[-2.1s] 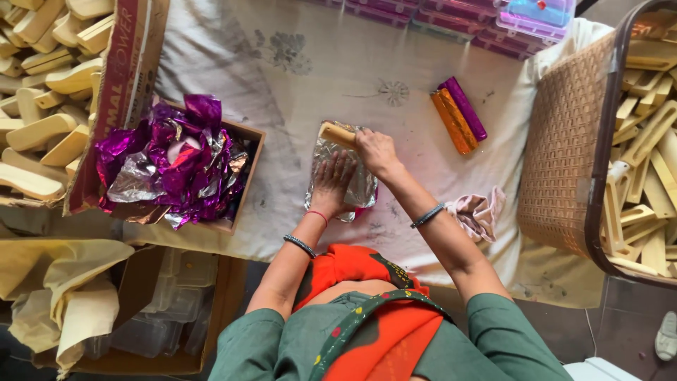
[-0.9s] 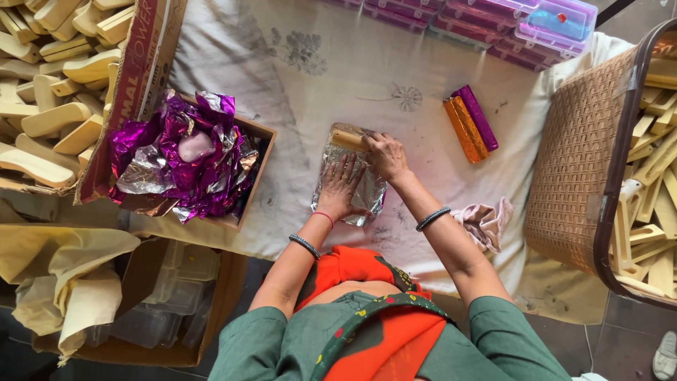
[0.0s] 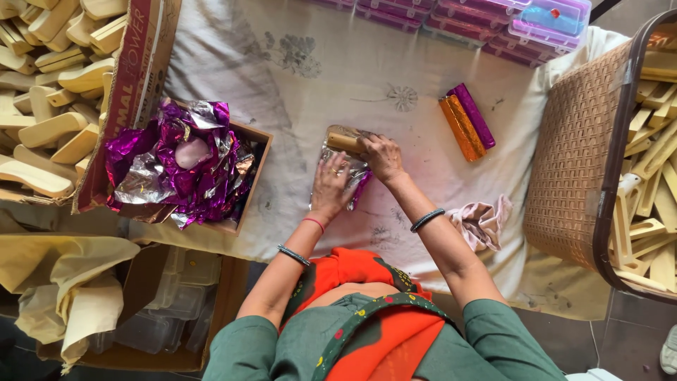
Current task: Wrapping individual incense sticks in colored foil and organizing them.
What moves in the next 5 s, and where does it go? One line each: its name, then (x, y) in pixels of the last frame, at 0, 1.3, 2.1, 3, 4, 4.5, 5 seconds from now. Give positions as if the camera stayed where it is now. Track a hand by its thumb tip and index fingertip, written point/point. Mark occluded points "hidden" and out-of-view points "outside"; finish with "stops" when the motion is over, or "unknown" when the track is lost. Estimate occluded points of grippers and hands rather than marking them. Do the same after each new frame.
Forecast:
left hand: (357, 193)/(352, 163) (343, 162)/(357, 142) (342, 164)/(356, 143) (350, 155)/(356, 145) (349, 159)/(356, 147) (354, 152)/(350, 147) (367, 230)/(372, 211)
right hand: (361, 155)/(360, 142) (382, 142)/(388, 129) (372, 151)/(374, 141) (374, 162)/(377, 149) (402, 154)/(403, 148) (366, 159)/(366, 150) (364, 163)/(367, 152)

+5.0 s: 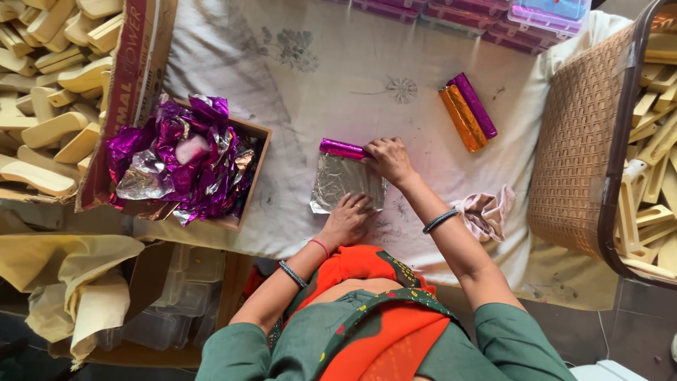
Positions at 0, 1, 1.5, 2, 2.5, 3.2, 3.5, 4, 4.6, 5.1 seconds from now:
magenta and silver foil sheet: (349, 175) (355, 170) (358, 175) (365, 161) (368, 164) (388, 168) (388, 161) (383, 163) (378, 163) (378, 169)
left hand: (368, 229)/(372, 210) (346, 160)/(348, 152) (344, 164)/(351, 153) (376, 212)/(372, 193) (376, 217)/(376, 200) (366, 147)/(374, 142) (368, 149)/(376, 141) (368, 152)/(373, 143) (361, 155)/(366, 150) (362, 160)/(367, 153)
right hand: (363, 162)/(366, 151) (363, 168)/(364, 152) (362, 167)/(359, 155) (380, 154)/(382, 142) (381, 160)/(385, 144) (411, 171)/(426, 152) (429, 163)/(435, 154) (390, 158)/(391, 147) (387, 168)/(392, 155) (390, 174)/(386, 156)

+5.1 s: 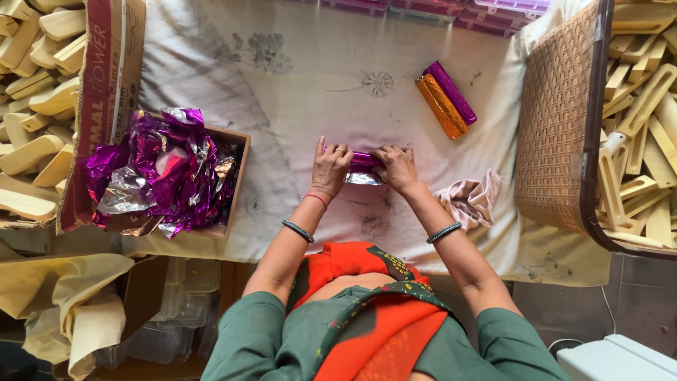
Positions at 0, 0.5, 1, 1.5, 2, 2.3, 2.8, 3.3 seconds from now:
magenta and silver foil sheet: (363, 166) (362, 168) (358, 170) (356, 178) (353, 185) (353, 185) (385, 144) (427, 110)
left hand: (345, 159)/(349, 151) (350, 170)/(349, 162) (344, 167)/(345, 153) (341, 183)/(343, 172) (342, 189)/(339, 177) (342, 186)/(339, 175) (346, 196)/(340, 178) (348, 221)/(350, 206)
right hand: (375, 170)/(369, 152) (369, 167)/(373, 158) (367, 177)/(369, 162) (364, 185)/(371, 176) (366, 199)/(363, 181) (371, 200)/(365, 181) (400, 169)/(401, 150) (444, 128)/(445, 116)

